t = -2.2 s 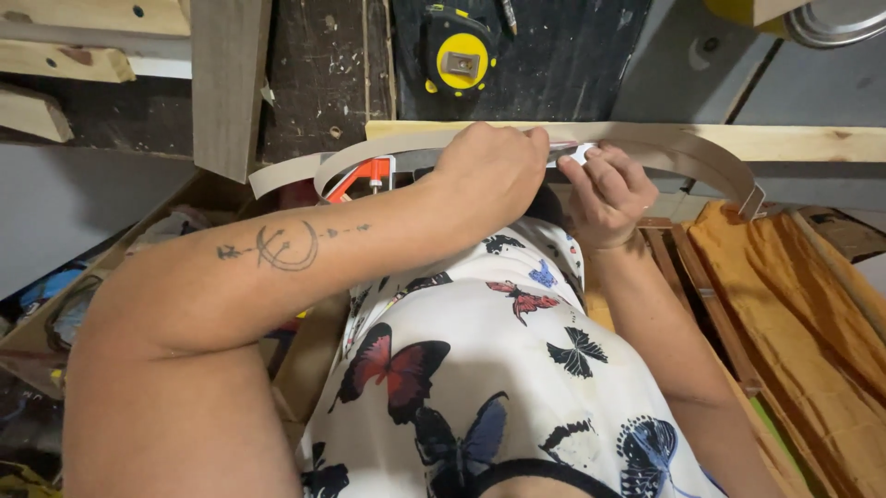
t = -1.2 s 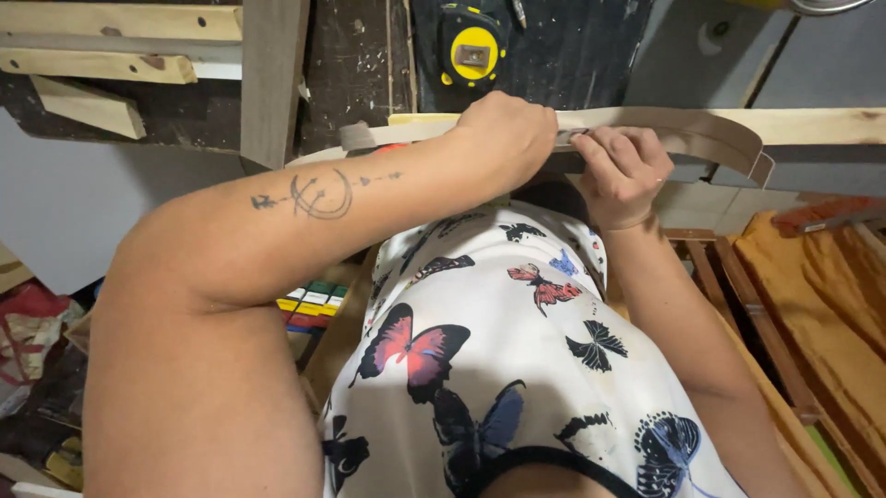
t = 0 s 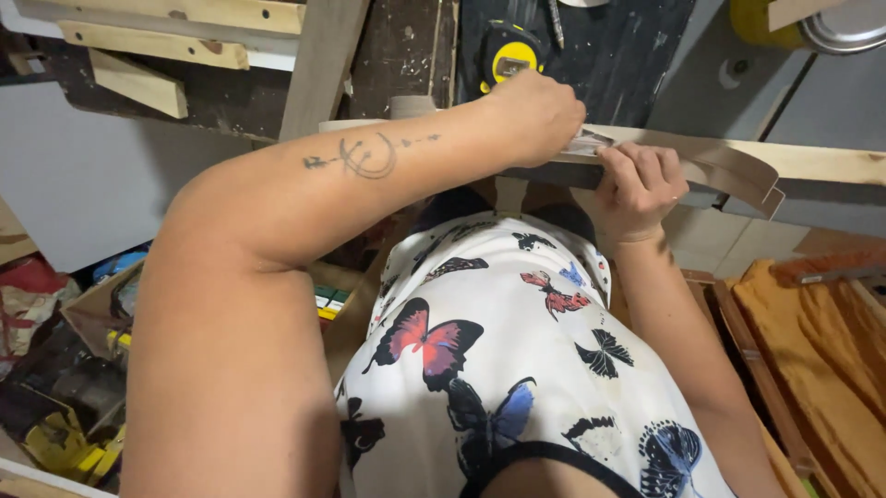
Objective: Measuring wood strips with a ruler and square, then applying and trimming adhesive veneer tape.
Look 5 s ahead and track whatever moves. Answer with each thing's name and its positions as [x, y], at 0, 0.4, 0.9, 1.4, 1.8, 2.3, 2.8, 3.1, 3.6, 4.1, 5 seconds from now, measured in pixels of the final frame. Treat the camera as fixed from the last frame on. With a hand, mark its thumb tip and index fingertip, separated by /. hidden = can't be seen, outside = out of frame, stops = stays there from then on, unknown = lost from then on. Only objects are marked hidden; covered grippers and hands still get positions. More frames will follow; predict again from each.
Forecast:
grey-beige veneer tape strip: [602, 134] [585, 136] [582, 134] [594, 132] [602, 131] [600, 132] [601, 134] [602, 133] [597, 134] [593, 134] [585, 134]
orange combination square with steel ruler: [587, 142] [480, 142] [420, 166] [392, 137] [411, 136] [410, 138] [411, 138] [411, 138] [411, 135] [411, 135] [392, 140]
grey utility knife: [587, 136] [490, 111] [486, 107] [535, 136] [589, 144] [588, 147] [584, 149] [579, 150] [566, 148] [551, 147] [521, 144]
left hand: [563, 127]/[561, 126] [449, 168]/[457, 117] [452, 144]/[455, 108] [533, 149]/[514, 128] [561, 140]/[561, 145] [552, 144]/[560, 146] [546, 146]/[555, 145] [543, 147]/[552, 146] [528, 149]/[537, 146] [509, 144]/[517, 144] [476, 140]/[486, 146]

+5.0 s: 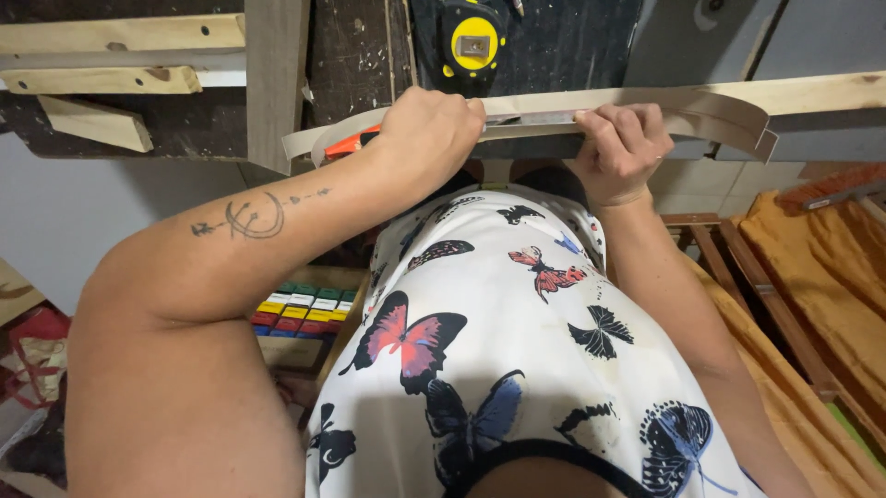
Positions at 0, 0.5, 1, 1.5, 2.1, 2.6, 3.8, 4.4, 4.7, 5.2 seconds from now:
grey-beige veneer tape strip: [554, 102] [556, 104] [552, 105] [554, 107] [553, 111] [538, 114] [563, 197] [310, 265] [520, 394] [357, 284]
grey-beige veneer tape strip: [551, 131] [548, 132] [545, 132] [549, 134] [547, 138] [540, 134] [684, 275] [560, 363] outside [406, 447]
orange combination square with steel ruler: [354, 142] [334, 150] [472, 124] [478, 126] [469, 130] [399, 169] outside outside stops
grey utility knife: [491, 122] [468, 123] [455, 125] [450, 127] [434, 128] [400, 154] outside outside stops
left hand: [444, 126]/[455, 130] [422, 129]/[434, 128] [409, 132]/[415, 138] [415, 143]/[412, 140] [392, 136]/[396, 145] [400, 184]/[394, 151] outside [470, 451]/[449, 488] outside [412, 451]/[398, 421]
right hand: [616, 130]/[581, 118] [611, 121]/[579, 116] [616, 131]/[580, 116] [613, 136]/[581, 117] [616, 140]/[580, 123] [582, 118]/[586, 123] [651, 164]/[632, 177] [539, 293]/[528, 298] outside/[518, 350] [436, 435]/[465, 414]

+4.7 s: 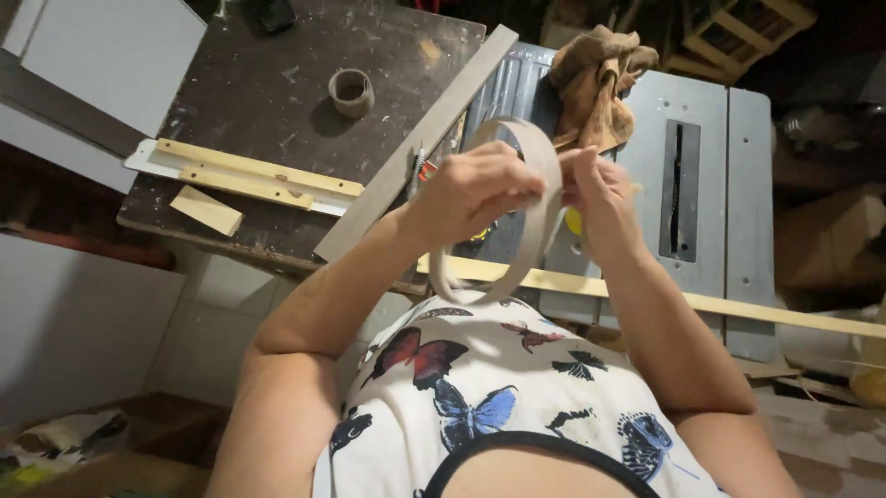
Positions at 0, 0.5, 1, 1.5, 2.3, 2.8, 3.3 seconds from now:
grey-beige veneer tape strip: [545, 180] [500, 147] [498, 145] [458, 140] [485, 128] [556, 248] [561, 204]
grey-beige veneer tape strip: [556, 194] [527, 147] [525, 142] [551, 116] [663, 284] [686, 276] [678, 252]
left hand: [534, 199]/[547, 192] [509, 193]/[496, 202] [499, 215]/[490, 215] [466, 193]/[459, 202] [451, 220]/[465, 216] [525, 274]/[529, 276] [572, 271]/[591, 260]
right hand: [586, 147]/[542, 176] [519, 188]/[523, 203] [521, 200]/[516, 207] [498, 194]/[499, 200] [657, 272]/[647, 277] [679, 277]/[660, 280] [642, 269]/[641, 266]

